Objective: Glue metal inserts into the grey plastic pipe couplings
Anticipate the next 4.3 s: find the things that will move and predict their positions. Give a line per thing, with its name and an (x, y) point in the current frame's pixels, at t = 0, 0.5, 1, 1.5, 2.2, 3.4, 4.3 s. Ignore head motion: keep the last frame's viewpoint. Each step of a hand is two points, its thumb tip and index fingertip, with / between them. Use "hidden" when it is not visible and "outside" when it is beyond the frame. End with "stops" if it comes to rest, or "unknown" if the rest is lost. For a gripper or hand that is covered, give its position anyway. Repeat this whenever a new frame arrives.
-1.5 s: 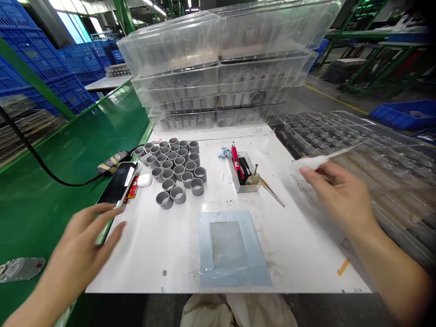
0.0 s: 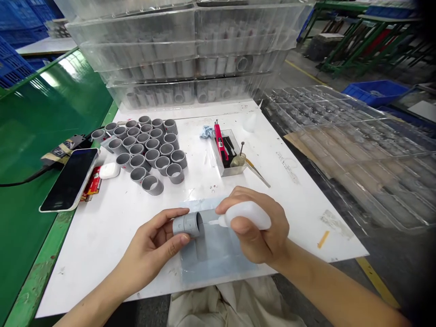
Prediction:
white glue bottle: (247, 216) (240, 211) (241, 208) (242, 203) (239, 206) (247, 212) (241, 214)
left hand: (189, 231)/(188, 211) (189, 233)/(190, 211) (189, 229)/(189, 212) (188, 231)/(191, 213) (186, 226)/(191, 213) (188, 240)/(186, 220) (189, 240)/(186, 220)
right hand: (232, 219)/(218, 219) (225, 212)/(216, 222) (228, 204)/(217, 218) (229, 198)/(221, 215) (228, 201)/(221, 221) (235, 210)/(219, 215) (226, 210)/(219, 225)

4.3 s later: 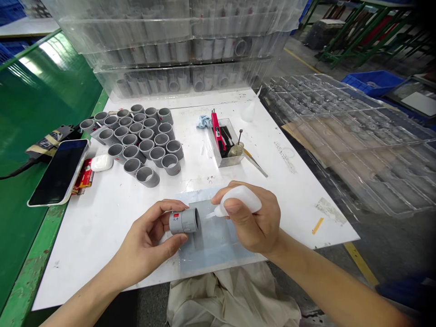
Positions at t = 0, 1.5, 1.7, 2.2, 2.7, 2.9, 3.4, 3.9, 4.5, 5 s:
grey plastic pipe coupling: (184, 221) (189, 233) stops
white glue bottle: (240, 202) (265, 245) (264, 245) (269, 239) (269, 235) (271, 234) (269, 234) (267, 233) stops
left hand: (186, 230)/(183, 211) (188, 242)/(190, 222) (188, 243)/(189, 223) (189, 244)/(193, 219) (189, 247)/(191, 223) (189, 248)/(191, 225) (188, 247)/(190, 231) (188, 248)/(190, 235) stops
right hand: (224, 198)/(216, 214) (254, 239)/(241, 228) (254, 239)/(240, 229) (266, 230)/(242, 229) (267, 225)/(242, 222) (270, 226)/(243, 224) (268, 225)/(243, 221) (261, 224)/(239, 224) (266, 224)/(241, 228) (263, 221)/(238, 226)

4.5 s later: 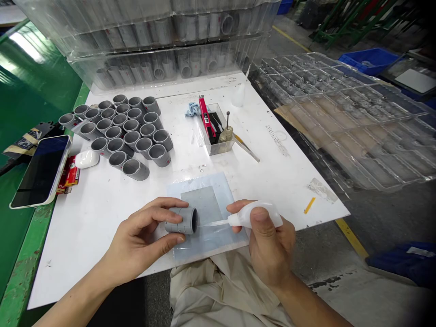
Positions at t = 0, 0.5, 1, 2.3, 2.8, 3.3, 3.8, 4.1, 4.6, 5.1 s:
white glue bottle: (258, 215) (256, 213) (258, 212) (256, 127) stops
round metal insert: hidden hidden hidden hidden hidden (277, 176) (245, 189) (238, 189) (201, 213) (200, 212)
right hand: (255, 205)/(231, 212) (252, 202)/(228, 210) (255, 200)/(231, 203) (378, 92)/(385, 91) (372, 99)/(379, 101) (291, 178)/(275, 171) (252, 192)/(246, 184) (245, 190)/(243, 186) (212, 216)/(202, 207) (209, 217)/(202, 207)

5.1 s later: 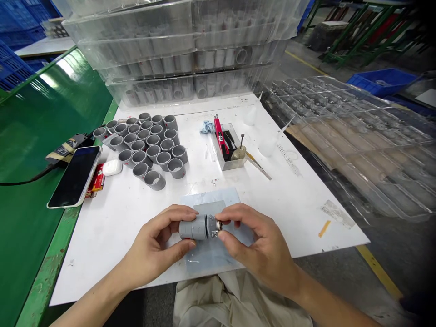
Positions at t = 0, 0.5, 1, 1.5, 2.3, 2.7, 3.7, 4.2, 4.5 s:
grey plastic pipe coupling: (193, 227) (193, 227) (193, 227) (193, 228) (190, 227) (192, 224) (204, 219) stops
round metal insert: (214, 226) (213, 226) (212, 226) (212, 228) (208, 229) (210, 223) (205, 219) stops
thin metal pick tool: (242, 142) (242, 142) (242, 142) (242, 142) (242, 142) (242, 142) (256, 136) (220, 206) (212, 209)
left hand: (192, 240)/(195, 219) (192, 240)/(194, 220) (192, 240)/(195, 220) (191, 241)/(194, 222) (192, 240)/(193, 222) (195, 236)/(185, 209) (206, 232)/(201, 196) stops
right hand: (222, 232)/(216, 222) (218, 231)/(216, 223) (218, 231)/(216, 223) (218, 231)/(214, 224) (211, 230)/(209, 224) (217, 227)/(207, 220) (262, 129)/(259, 130) (223, 207)/(213, 205) (215, 209)/(205, 209)

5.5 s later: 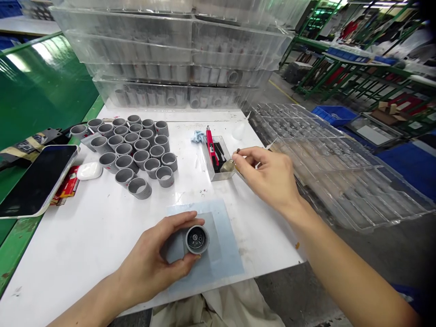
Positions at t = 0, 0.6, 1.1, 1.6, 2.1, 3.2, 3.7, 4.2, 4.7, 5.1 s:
grey plastic pipe coupling: (140, 188) (140, 188) (140, 188) (140, 188) (140, 188) (140, 188) (140, 188) (166, 220) (174, 227) (175, 234)
white glue bottle: (253, 160) (253, 160) (253, 160) hidden hidden (266, 158) (268, 156) (293, 155) (324, 195) (246, 215)
thin metal pick tool: (235, 155) (222, 241) (208, 233) (261, 151) (233, 154) stops
right hand: (238, 154)/(237, 156) (234, 240)/(229, 241) (216, 227)/(212, 233) (274, 144)/(275, 146) (249, 158)/(248, 159) (257, 161)/(259, 166) (261, 161)/(260, 154) (283, 158)/(289, 140) (286, 179)/(279, 176) (232, 213)/(228, 236)

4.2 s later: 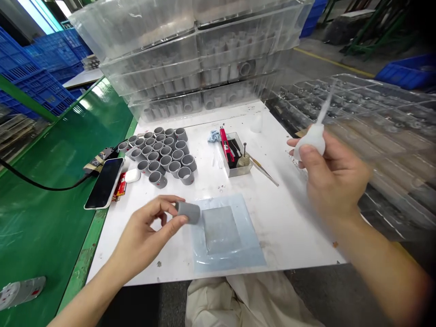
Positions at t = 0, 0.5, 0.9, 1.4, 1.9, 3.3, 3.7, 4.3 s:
grey plastic pipe coupling: (188, 213) (195, 219) (197, 225) stops
white glue bottle: (311, 144) (326, 181) (248, 204) (240, 202) (239, 202) (242, 197) (239, 195) (244, 193)
left hand: (183, 210)/(177, 213) (200, 228)/(194, 211) (200, 233)/(195, 217) (201, 236)/(196, 219) (202, 235)/(196, 220) (203, 234)/(198, 216) stops
right hand: (298, 148)/(306, 127) (284, 169)/(281, 167) (230, 201)/(235, 223) (221, 197)/(229, 222) (222, 195)/(227, 220) (226, 191)/(236, 220) (225, 187)/(223, 208) (230, 185)/(225, 205)

